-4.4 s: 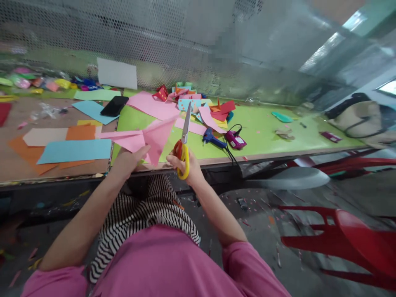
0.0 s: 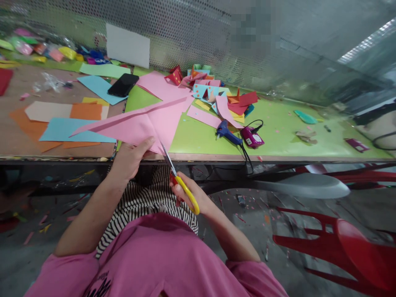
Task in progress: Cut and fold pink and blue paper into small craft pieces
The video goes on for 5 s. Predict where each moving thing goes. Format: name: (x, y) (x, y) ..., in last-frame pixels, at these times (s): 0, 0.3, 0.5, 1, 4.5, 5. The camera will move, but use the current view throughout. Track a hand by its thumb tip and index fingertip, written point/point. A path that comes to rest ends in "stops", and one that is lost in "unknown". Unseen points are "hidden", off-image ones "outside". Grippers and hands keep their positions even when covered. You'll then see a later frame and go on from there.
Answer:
folded pink paper triangle: (146, 125) (146, 125) (146, 126) hidden (135, 127) (135, 137)
scissors with yellow and red handles: hidden (177, 177) (177, 177) (177, 177) (190, 147) (191, 138)
large flat pink paper sheet: (162, 87) (162, 87) (162, 87) (162, 87) (162, 87) (160, 78)
left hand: (157, 139)/(150, 137) (160, 141)/(151, 137) (153, 132)/(143, 131) unknown

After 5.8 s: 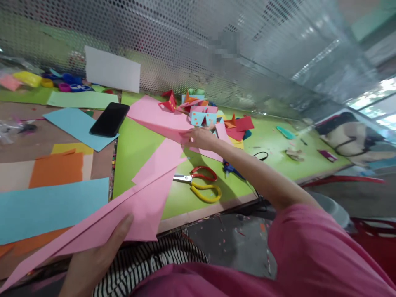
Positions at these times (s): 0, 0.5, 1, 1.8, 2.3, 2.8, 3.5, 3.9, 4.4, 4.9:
folded pink paper triangle: (127, 213) (130, 204) (134, 194) (160, 164) (173, 183) (168, 180) (166, 169) stops
large flat pink paper sheet: (160, 119) (160, 113) (163, 120) (167, 122) stops
right hand: (183, 143)/(183, 135) (187, 122)/(186, 128) (186, 127)/(187, 107) (203, 166)/(201, 148) (192, 179)/(186, 183) (182, 181)/(175, 180) (176, 167)/(174, 159) (175, 175)/(175, 170) (175, 166)/(178, 164) (173, 169)/(175, 168)

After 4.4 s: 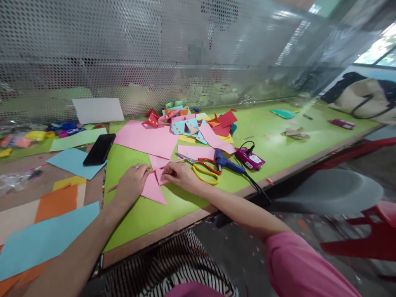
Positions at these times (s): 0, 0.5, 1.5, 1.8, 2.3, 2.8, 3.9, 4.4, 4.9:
left hand: (149, 170)/(150, 169) (149, 170)/(151, 171) (149, 177)/(151, 176) (149, 178)/(150, 177) (148, 180)/(153, 175) (154, 195)/(159, 185) (154, 196)/(160, 185) (155, 195)/(160, 186) (152, 206)/(149, 193)
right hand: (162, 176)/(164, 174) (159, 179)/(162, 178) (160, 176)/(160, 177) (164, 187)/(160, 182) (164, 194)/(161, 185) (165, 194)/(160, 184) (168, 191)/(161, 183) (178, 188)/(177, 179) (159, 207)/(154, 200)

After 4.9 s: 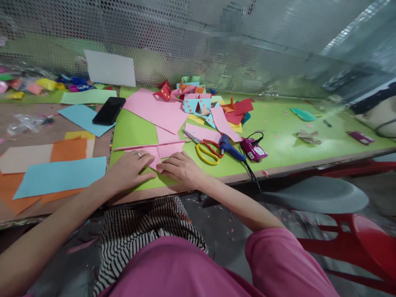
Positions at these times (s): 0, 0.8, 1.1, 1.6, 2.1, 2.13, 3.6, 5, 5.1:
left hand: (154, 171)/(153, 160) (149, 159)/(145, 161) (146, 157)/(144, 162) (147, 155)/(148, 151) (149, 156)/(149, 153) (149, 156)/(149, 153) (146, 160)/(152, 155) (145, 164)/(155, 157) (144, 164)/(154, 156)
right hand: (161, 172)/(157, 167) (156, 156)/(156, 157) (154, 156)/(157, 160) (154, 158)/(153, 159) (155, 159)/(153, 160) (155, 159)/(154, 160) (167, 157)/(162, 157) (165, 158)/(160, 155) (163, 160)/(157, 157)

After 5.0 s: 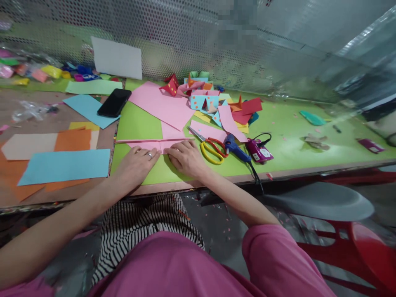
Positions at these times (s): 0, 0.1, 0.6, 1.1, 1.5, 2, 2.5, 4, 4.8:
left hand: (148, 160)/(158, 152) (147, 160)/(158, 151) (140, 161)/(157, 153) (140, 161)/(156, 155) (132, 163)/(142, 155) (149, 161)/(159, 152) (158, 158)/(158, 154) (162, 147)/(160, 150) (164, 146)/(161, 150)
right hand: (169, 155)/(164, 151) (166, 156)/(161, 152) (163, 160)/(158, 154) (162, 161)/(159, 155) (162, 160)/(159, 155) (174, 157)/(167, 154) (167, 157)/(164, 153) (169, 148)/(171, 151) (170, 149)/(173, 152)

